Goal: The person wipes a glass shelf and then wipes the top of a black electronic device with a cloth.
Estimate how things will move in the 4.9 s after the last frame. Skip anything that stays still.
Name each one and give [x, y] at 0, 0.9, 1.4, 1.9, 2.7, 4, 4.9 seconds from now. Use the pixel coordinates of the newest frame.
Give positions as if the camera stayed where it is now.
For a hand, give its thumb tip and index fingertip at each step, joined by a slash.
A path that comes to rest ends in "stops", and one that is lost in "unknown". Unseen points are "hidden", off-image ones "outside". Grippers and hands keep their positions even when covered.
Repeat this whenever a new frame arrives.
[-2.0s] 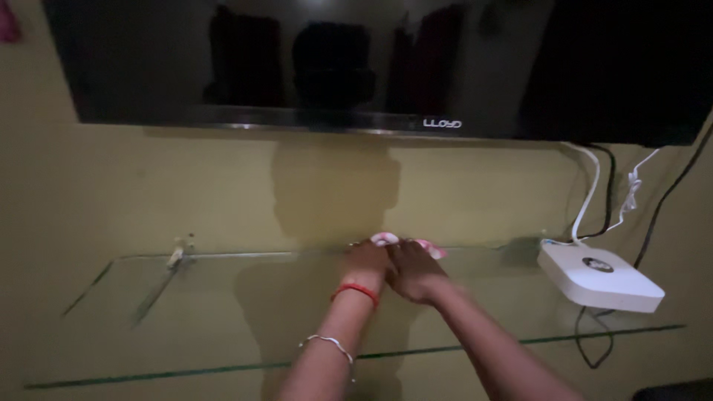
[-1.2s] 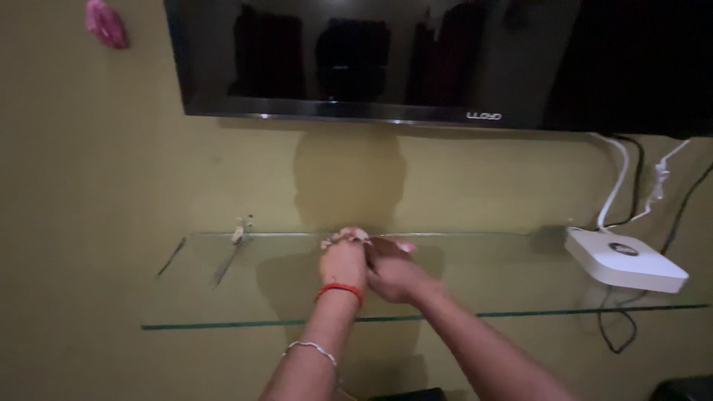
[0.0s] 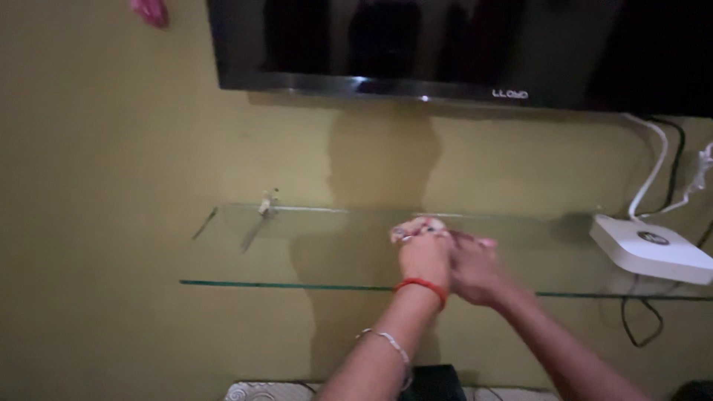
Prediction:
pink and white patterned cloth: [432, 231] [456, 239] [543, 241] [385, 223] [300, 232] [293, 228] [231, 249]
left hand: [431, 244]/[430, 244] [459, 266]/[458, 267] [531, 267]/[530, 271] [379, 245]/[379, 250] [314, 261]/[311, 263] [264, 231]/[255, 233] [238, 233]/[222, 237]
right hand: [429, 268]/[436, 235] [453, 280]/[460, 254] [544, 272]/[544, 249] [386, 249]/[388, 226] [313, 260]/[303, 234] [304, 246]/[298, 222] [236, 269]/[234, 257]

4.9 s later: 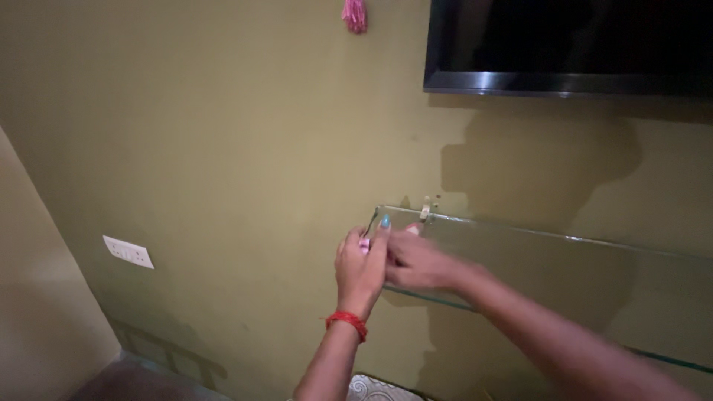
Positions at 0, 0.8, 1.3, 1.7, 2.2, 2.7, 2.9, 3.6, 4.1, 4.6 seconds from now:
pink and white patterned cloth: [373, 242] [374, 216] [373, 206] [380, 244] [433, 211] [398, 244] [433, 246] [524, 268] [467, 247] [578, 280]
left hand: [382, 227]/[363, 228] [382, 221]/[361, 224] [398, 237]/[361, 219] [390, 230]/[365, 231] [393, 226]/[363, 227] [400, 231]/[387, 244] [419, 232]/[413, 239] [560, 293]/[537, 261] [489, 264]/[462, 237] [595, 299]/[578, 283]
right hand: [378, 262]/[373, 250] [371, 232]/[374, 227] [377, 215]/[374, 203] [380, 258]/[373, 245] [431, 219]/[435, 220] [399, 274]/[391, 250] [414, 267]/[417, 240] [577, 267]/[564, 242] [552, 277]/[549, 258] [618, 281]/[603, 275]

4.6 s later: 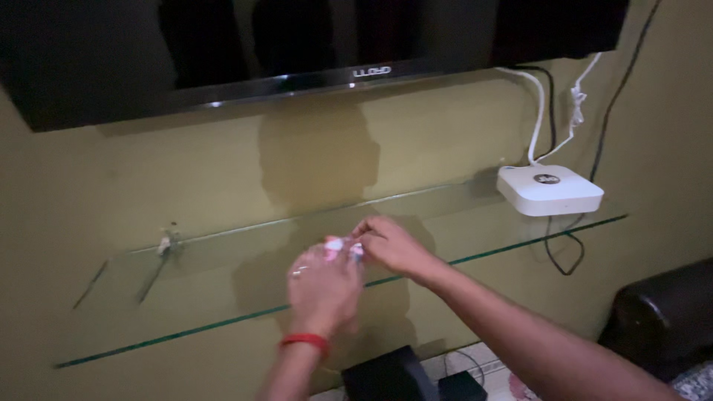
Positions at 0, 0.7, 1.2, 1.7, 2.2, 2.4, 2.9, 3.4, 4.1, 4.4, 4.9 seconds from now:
pink and white patterned cloth: [340, 251] [377, 248] [432, 240] [439, 224] [451, 234] [460, 229] [534, 218] [558, 210] [591, 208] [587, 214] [522, 237]
left hand: [350, 262]/[343, 252] [373, 249]/[359, 230] [422, 231]/[409, 209] [447, 248]/[426, 224] [454, 246]/[446, 226] [461, 246]/[450, 225] [535, 237]/[530, 209] [567, 231]/[561, 201] [606, 240]/[605, 205] [589, 251]/[596, 216] [512, 276]/[520, 235]
right hand: [365, 238]/[358, 236] [398, 232]/[394, 233] [436, 227]/[429, 222] [444, 227]/[447, 221] [460, 244]/[455, 224] [468, 248]/[462, 224] [547, 239]/[539, 213] [576, 229]/[566, 209] [611, 213]/[602, 203] [603, 227]/[598, 209] [528, 251]/[523, 230]

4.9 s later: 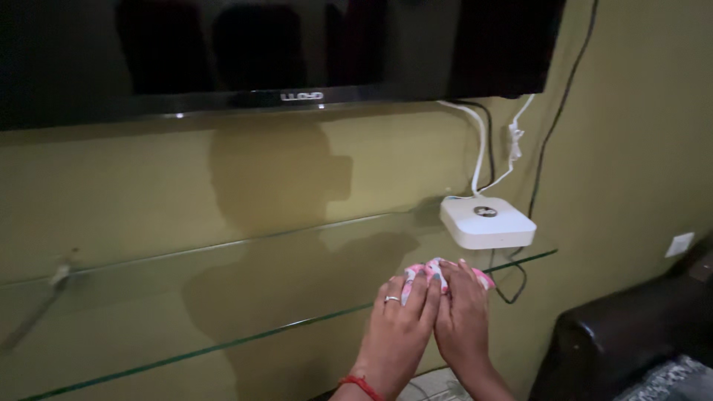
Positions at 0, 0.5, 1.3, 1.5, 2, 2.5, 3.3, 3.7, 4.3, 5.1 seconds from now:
pink and white patterned cloth: [437, 275] [348, 286] [286, 299] [283, 305] [182, 347] [228, 304] [169, 307] [182, 292] [120, 309] [84, 324]
left hand: [423, 318]/[432, 276] [349, 335]/[339, 288] [271, 302]/[265, 278] [258, 306]/[255, 280] [148, 344]/[146, 314] [218, 312]/[201, 278] [171, 331]/[136, 285] [199, 314]/[166, 263] [131, 340]/[114, 276] [84, 347]/[63, 298]
right hand: [443, 289]/[440, 267] [356, 293]/[353, 273] [287, 283]/[290, 278] [277, 278]/[286, 280] [166, 307]/[182, 310] [215, 290]/[226, 286] [153, 309]/[164, 304] [178, 295]/[188, 288] [144, 333]/[138, 313] [80, 332]/[102, 322]

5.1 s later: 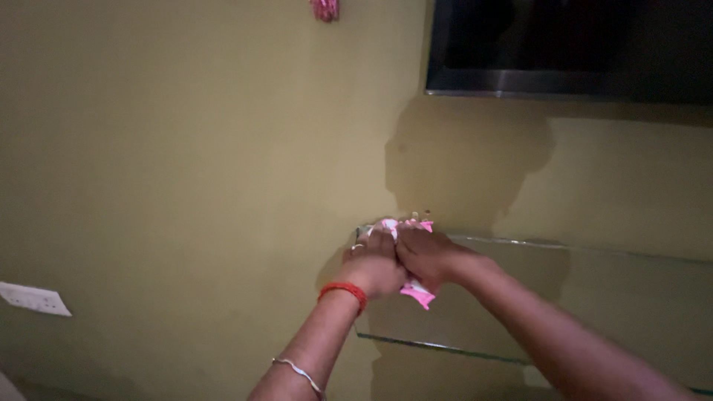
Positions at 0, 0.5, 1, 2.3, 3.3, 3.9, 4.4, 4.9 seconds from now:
pink and white patterned cloth: [401, 254] [391, 257] [370, 278] [500, 294] [499, 239] [601, 249] [648, 258] [598, 265]
left hand: [409, 273]/[386, 229] [393, 273]/[375, 231] [369, 286]/[334, 246] [529, 335]/[506, 272] [525, 254]/[493, 220] [644, 270]/[602, 229] [681, 274]/[657, 240] [642, 296]/[608, 228]
right hand: [399, 260]/[407, 257] [389, 260]/[397, 263] [361, 263]/[355, 238] [513, 289]/[518, 265] [511, 241]/[499, 222] [610, 257]/[595, 233] [654, 282]/[646, 265] [584, 267]/[576, 240]

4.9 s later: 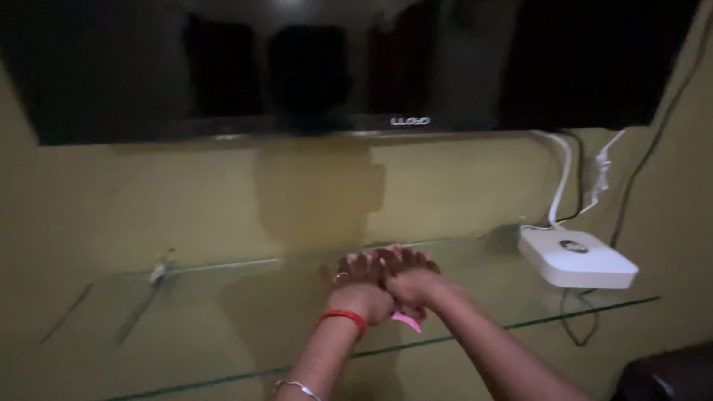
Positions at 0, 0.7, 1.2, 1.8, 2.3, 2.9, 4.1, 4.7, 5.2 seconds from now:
pink and white patterned cloth: [390, 278] [394, 282] [472, 291] [471, 304] [384, 310] [464, 300] [394, 304] [360, 327] [398, 394]
left hand: [414, 303]/[388, 244] [426, 313]/[390, 257] [486, 328]/[467, 271] [479, 360]/[466, 294] [392, 344]/[379, 296] [489, 362]/[459, 280] [406, 334]/[396, 304] [365, 368]/[362, 333] outside
right hand: [384, 282]/[381, 256] [401, 282]/[393, 261] [479, 291]/[474, 273] [487, 319]/[482, 291] [391, 316]/[391, 285] [475, 303]/[468, 276] [406, 313]/[397, 287] [376, 346]/[374, 324] outside/[416, 388]

